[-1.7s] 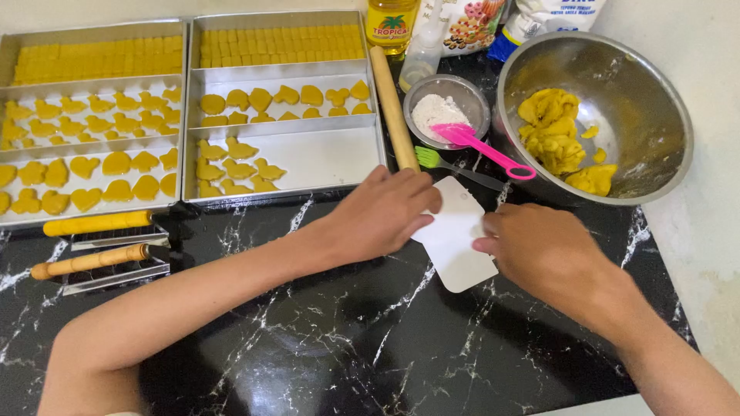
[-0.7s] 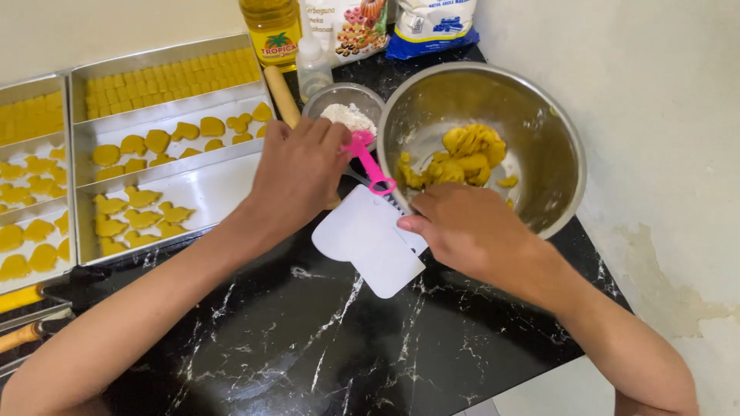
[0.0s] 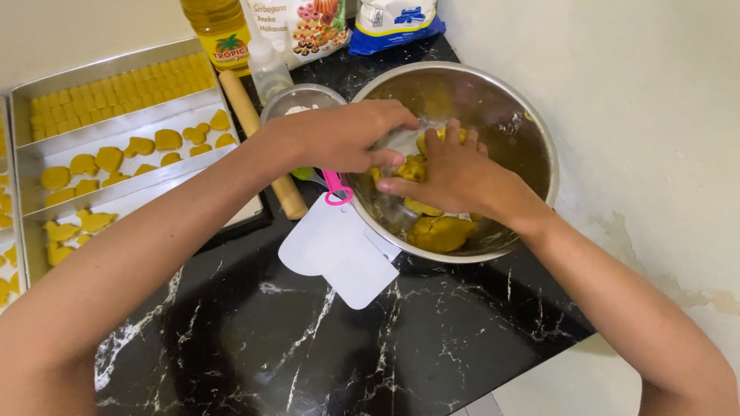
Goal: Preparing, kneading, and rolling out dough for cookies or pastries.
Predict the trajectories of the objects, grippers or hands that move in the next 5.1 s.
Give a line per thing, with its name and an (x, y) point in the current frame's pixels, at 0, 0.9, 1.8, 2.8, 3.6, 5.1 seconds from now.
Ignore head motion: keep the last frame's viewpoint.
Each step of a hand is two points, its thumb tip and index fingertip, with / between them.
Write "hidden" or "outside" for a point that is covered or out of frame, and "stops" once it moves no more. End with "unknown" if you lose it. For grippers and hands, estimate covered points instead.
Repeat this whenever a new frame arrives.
lump of yellow dough: (439, 150) (426, 168) (414, 173) (413, 148) (413, 150) (429, 146)
left hand: (399, 163)/(414, 124) (397, 186)/(407, 149) (399, 200)/(411, 129) (424, 146)/(415, 133) (421, 171)/(398, 138) (411, 150)/(406, 143)
right hand: (381, 189)/(432, 130) (432, 201)/(411, 158) (427, 217)/(430, 144) (395, 173)/(403, 146) (413, 206)/(411, 162) (430, 130)/(423, 152)

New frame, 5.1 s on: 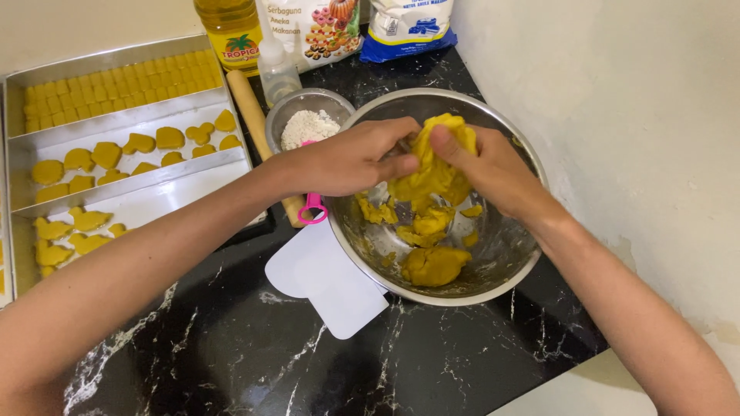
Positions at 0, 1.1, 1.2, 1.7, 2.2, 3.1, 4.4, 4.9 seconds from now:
lump of yellow dough: (437, 159) (426, 178) (425, 180) (434, 165) (427, 156) (441, 145) (423, 166) (436, 176)
left hand: (420, 163)/(414, 155) (418, 205)/(405, 164) (397, 193)/(400, 172) (402, 191)/(396, 174) (412, 188)/(412, 118) (430, 204)/(425, 120) (403, 180)/(416, 160) (404, 167)/(415, 156)
right hand: (441, 144)/(430, 164) (433, 146)/(466, 200) (429, 147)/(465, 199) (422, 158)/(445, 128) (428, 147)/(436, 128) (424, 179)/(421, 128) (409, 182)/(437, 158) (425, 189)/(439, 197)

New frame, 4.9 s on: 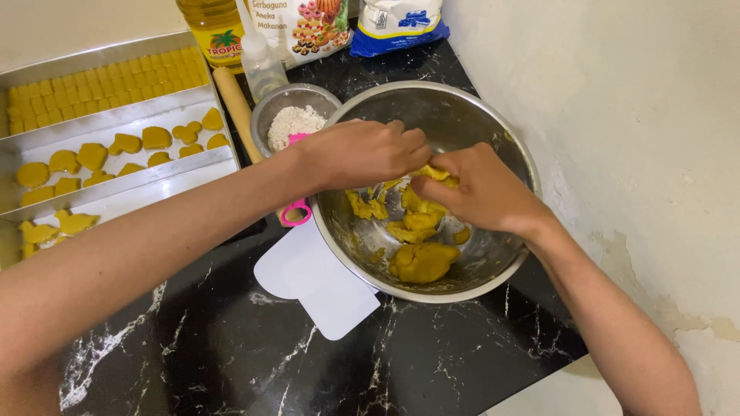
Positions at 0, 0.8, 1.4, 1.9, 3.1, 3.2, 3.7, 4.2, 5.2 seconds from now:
lump of yellow dough: (430, 172) (461, 165) (425, 163) (403, 165) (415, 164) (415, 167) (419, 186) (418, 153) (400, 168)
left hand: (397, 163)/(409, 152) (407, 182)/(418, 134) (457, 186)/(424, 108) (421, 202)/(391, 175) (419, 196)/(410, 158) (414, 198)/(409, 172) (382, 193)/(407, 176) (420, 180)/(415, 146) (379, 187)/(394, 152)
right hand: (419, 185)/(433, 194) (437, 130)/(445, 171) (468, 109)/(403, 130) (463, 122)/(421, 183) (432, 173)/(430, 148) (432, 173)/(428, 154) (444, 182)/(424, 170) (443, 147)/(434, 148) (438, 179)/(437, 163)

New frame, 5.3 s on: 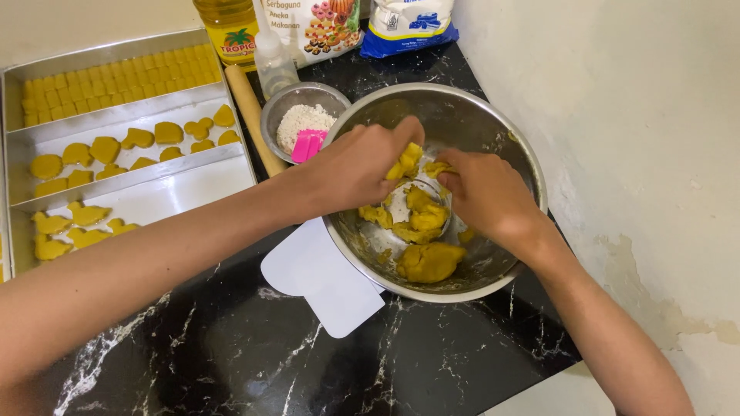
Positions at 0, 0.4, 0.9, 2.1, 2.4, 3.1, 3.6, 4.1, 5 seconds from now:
large steel mixing bowl: (432, 192) (432, 192) (432, 192) (428, 175) (449, 120) (448, 75) (438, 75) stops
lump of yellow dough: (407, 162) (405, 161) (417, 165) (384, 165) (411, 110) (394, 77) (262, 194) (198, 243) (237, 258)
left hand: (393, 178)/(411, 142) (432, 188)/(417, 172) (454, 167)/(410, 190) (421, 141)/(392, 171) (448, 85)/(410, 113) (410, 24)/(405, 69) (224, 128)/(286, 131) (144, 256)/(159, 223) (134, 247)/(163, 220)
right hand: (444, 182)/(440, 164) (454, 172)/(439, 155) (453, 192)/(454, 185) (420, 205)/(422, 201) (453, 138)/(457, 139) (447, 92)/(448, 86) (251, 241)/(247, 142) (177, 277)/(167, 204) (210, 250)/(223, 265)

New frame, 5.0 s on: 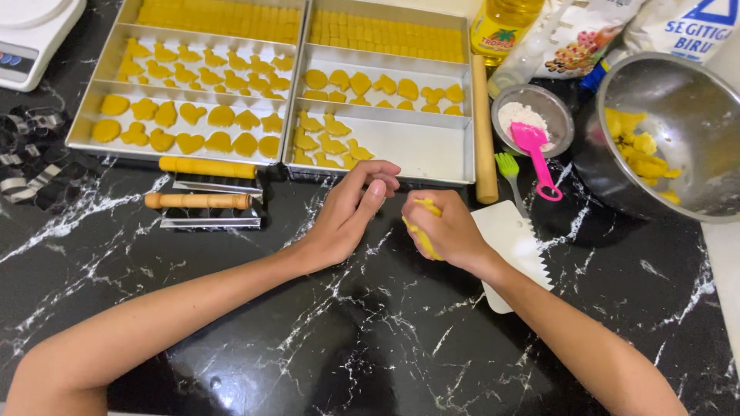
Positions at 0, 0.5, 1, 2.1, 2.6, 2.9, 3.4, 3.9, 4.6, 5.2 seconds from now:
lump of yellow dough: (425, 226) (390, 209) (375, 202) (371, 239) (390, 216) (414, 215) (428, 230) (389, 216) (371, 229) (415, 232)
left hand: (380, 184)/(393, 172) (417, 241)/(396, 161) (400, 223)/(397, 174) (381, 199)/(385, 239) (366, 233)/(398, 187) (391, 257)/(407, 173) (399, 243)/(415, 185) (416, 253)/(401, 169) (409, 229)/(388, 241) (437, 232)/(432, 229)
right hand: (409, 211)/(410, 227) (435, 185)/(395, 186) (445, 178)/(424, 191) (404, 221)/(410, 199) (382, 247)/(414, 179) (403, 216)/(396, 202) (424, 214)/(413, 230) (434, 180)/(377, 193) (443, 230)/(458, 236) (518, 288)/(488, 229)

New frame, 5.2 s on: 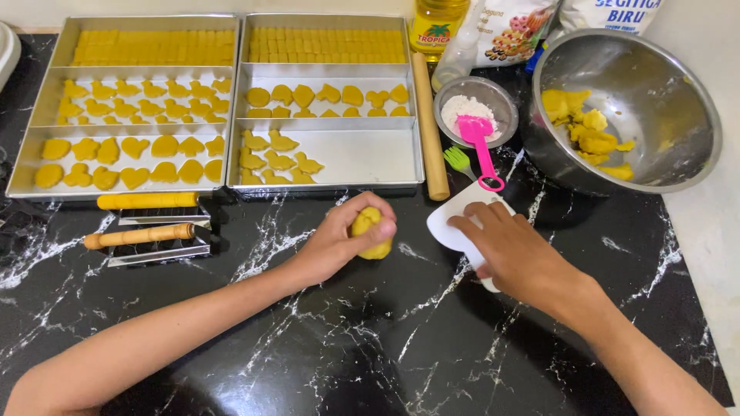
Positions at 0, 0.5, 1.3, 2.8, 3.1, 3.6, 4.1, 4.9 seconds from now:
lump of yellow dough: (371, 232) (359, 223) (342, 225) (358, 262) (382, 243) (395, 230) (323, 211) (318, 236)
stack of white plastic dough scrapers: (476, 231) (495, 231) stops
left hand: (391, 229)/(389, 226) (385, 245)/(374, 201) (356, 218)/(356, 224) (313, 193)/(327, 190) (314, 198)/(327, 195) (340, 228)/(340, 197) (339, 196)/(341, 184) (334, 201)/(329, 244)
right hand: (485, 273)/(447, 218) (401, 226)/(395, 197) (386, 208)/(380, 193) (337, 274)/(341, 247) (357, 238)/(368, 234) (404, 185)/(384, 224) (400, 188)/(346, 211) (373, 230)/(370, 209)

